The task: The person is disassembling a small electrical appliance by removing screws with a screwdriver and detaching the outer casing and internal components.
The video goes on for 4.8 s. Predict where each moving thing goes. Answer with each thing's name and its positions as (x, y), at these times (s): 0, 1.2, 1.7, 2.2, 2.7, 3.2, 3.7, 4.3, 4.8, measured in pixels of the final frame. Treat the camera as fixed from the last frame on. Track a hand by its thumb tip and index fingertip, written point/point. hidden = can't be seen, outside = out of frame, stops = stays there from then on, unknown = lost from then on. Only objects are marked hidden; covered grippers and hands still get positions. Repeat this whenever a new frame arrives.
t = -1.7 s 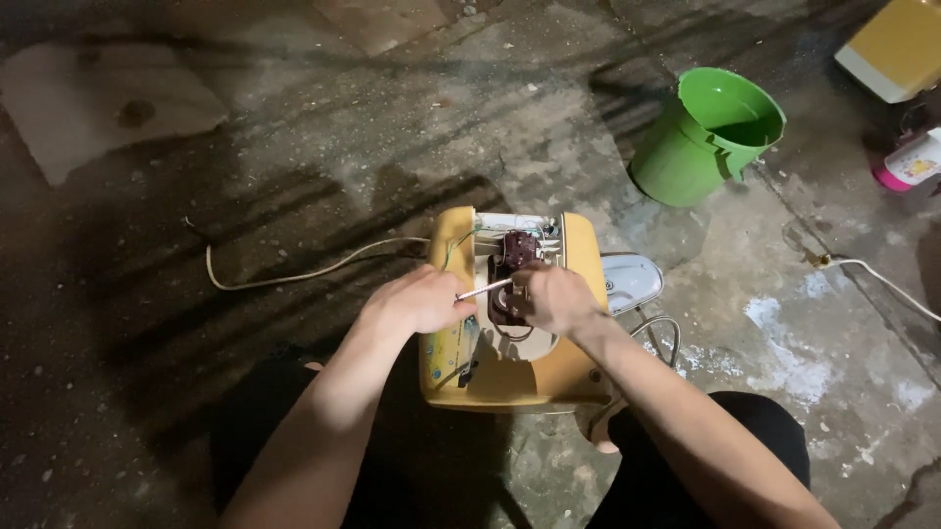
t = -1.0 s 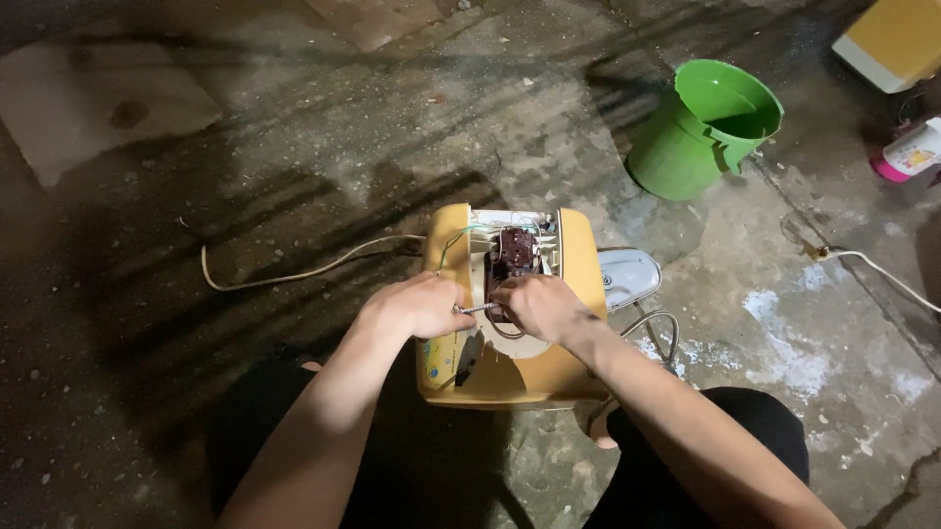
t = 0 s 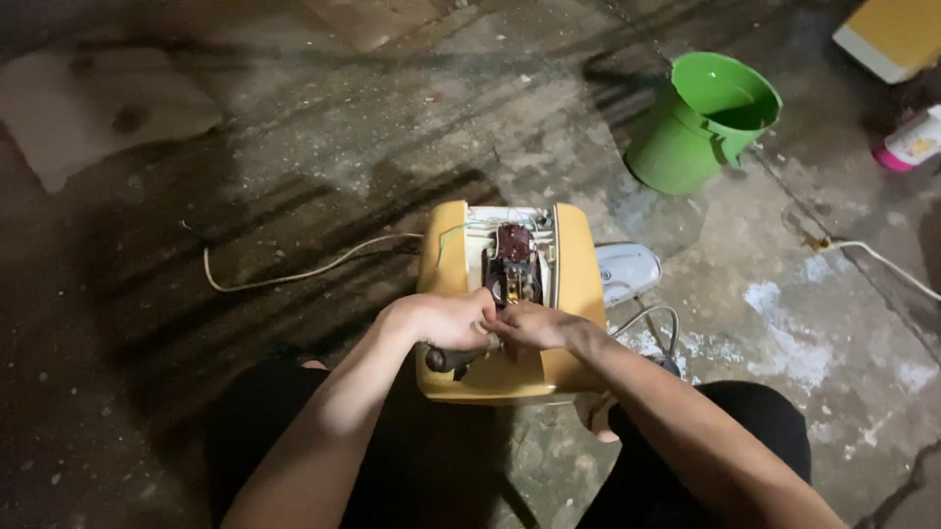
grey and black handled screwdriver: (460, 350) (502, 262) (589, 209) (588, 217) (528, 241) (521, 250) (517, 253) stops
left hand: (492, 350)/(485, 330) (469, 210)/(502, 225) (542, 282)/(542, 291) (529, 264)/(526, 256) (544, 258)/(545, 214) (530, 266)/(544, 231) (530, 266)/(536, 237) (528, 261)/(536, 233) (524, 261)/(530, 236)
right hand: (490, 326)/(510, 348) (488, 274)/(496, 268) (634, 189)/(565, 227) (543, 235)/(539, 227) (525, 265)/(526, 263) (521, 276)/(526, 275) (522, 288)/(528, 284) (515, 285)/(521, 281) (514, 284)/(518, 281)

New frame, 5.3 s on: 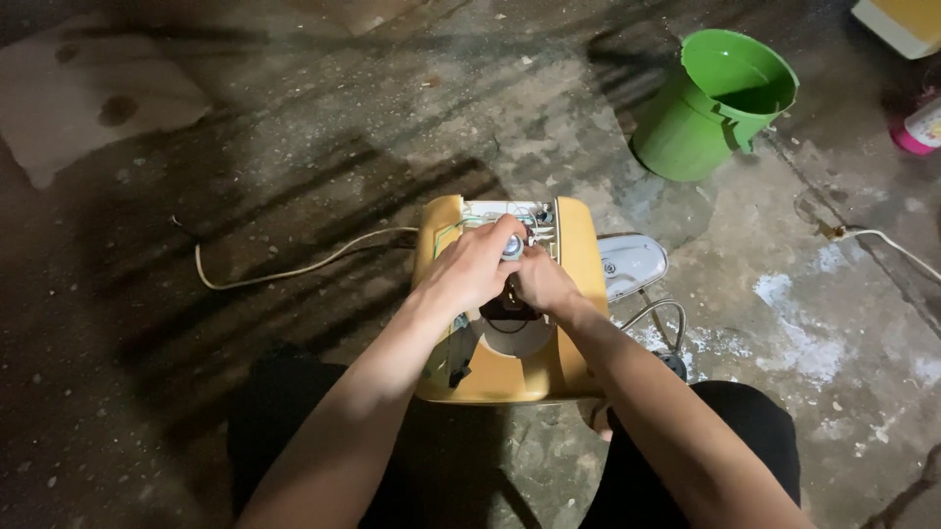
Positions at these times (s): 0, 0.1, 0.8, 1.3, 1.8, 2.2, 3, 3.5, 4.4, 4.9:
grey and black handled screwdriver: (510, 250) (514, 252) (519, 256) (514, 252) (518, 247) (514, 249) (551, 309) (530, 265) (510, 237) (522, 245)
left hand: (518, 265)/(523, 237) (519, 266)/(524, 239) (524, 273)/(530, 244) (523, 270)/(526, 240) (530, 262)/(526, 236) (530, 261)/(519, 238) (560, 323)/(562, 302) (544, 282)/(540, 259) (517, 254)/(521, 218) (522, 259)/(536, 228)
right hand: (514, 281)/(515, 274) (516, 282)/(516, 278) (515, 282)/(519, 278) (520, 284)/(522, 282) (520, 288)/(523, 289) (521, 292)/(523, 294) (514, 315)/(515, 316) (515, 293)/(515, 294) (510, 270)/(520, 273) (511, 278)/(517, 277)

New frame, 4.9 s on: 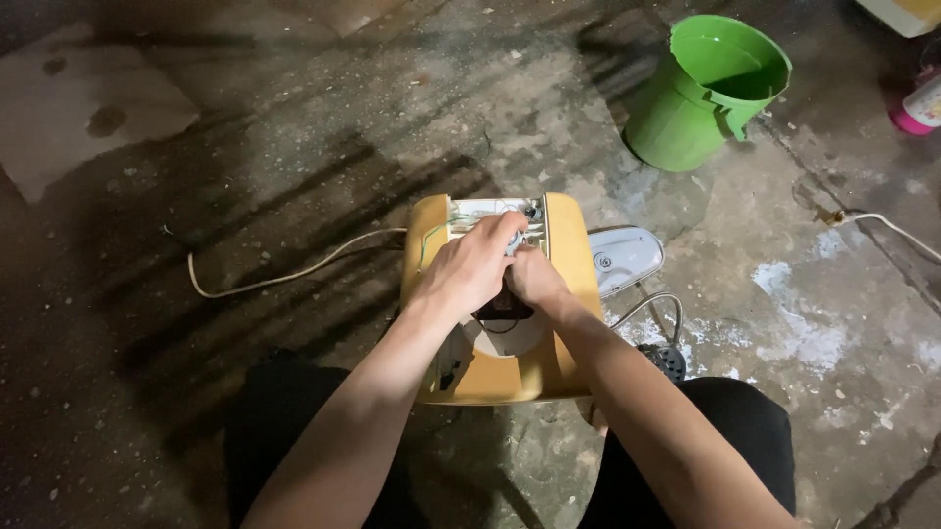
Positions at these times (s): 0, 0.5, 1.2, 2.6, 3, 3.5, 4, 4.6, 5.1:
left hand: (509, 258)/(522, 227) (510, 258)/(525, 234) (507, 266)/(527, 226) (522, 257)/(506, 227) (516, 241)/(531, 224) (517, 244)/(508, 215) (517, 239)/(528, 222) (522, 236)/(538, 224) (525, 248)/(515, 217)
right hand: (506, 276)/(511, 274) (505, 276)/(510, 278) (503, 281)/(512, 283) (509, 262)/(503, 241) (501, 254)/(501, 236) (502, 249)/(497, 225) (509, 254)/(501, 233) (512, 250)/(520, 253) (504, 253)/(499, 234)

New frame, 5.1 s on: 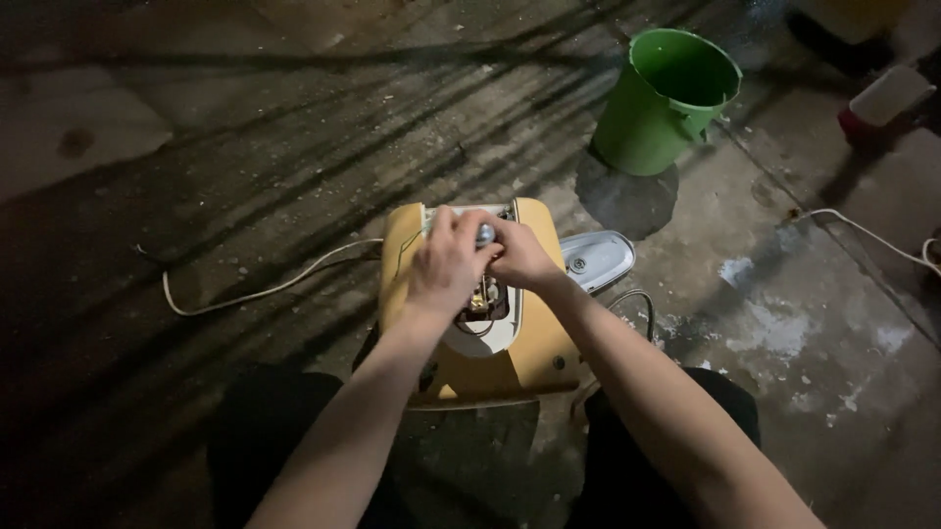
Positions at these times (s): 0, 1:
left hand: (496, 249)/(485, 219) (464, 266)/(503, 223)

